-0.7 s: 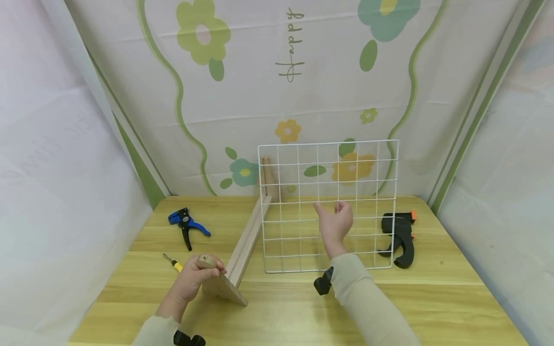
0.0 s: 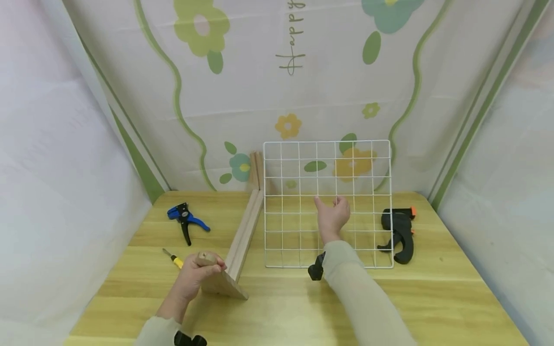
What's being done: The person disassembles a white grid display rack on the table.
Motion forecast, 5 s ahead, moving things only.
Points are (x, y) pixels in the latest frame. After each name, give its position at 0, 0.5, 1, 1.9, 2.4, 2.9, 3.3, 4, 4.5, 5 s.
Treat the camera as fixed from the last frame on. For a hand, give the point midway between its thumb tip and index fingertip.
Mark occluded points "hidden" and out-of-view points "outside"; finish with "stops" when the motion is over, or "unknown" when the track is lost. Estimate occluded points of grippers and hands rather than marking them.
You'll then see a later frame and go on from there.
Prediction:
white wire grid panel: (327, 205) (326, 211) (327, 214) (327, 225) (327, 229) (328, 231) (328, 232) stops
right hand: (325, 198) (322, 206) (322, 207) (324, 214) (324, 217) (323, 219) stops

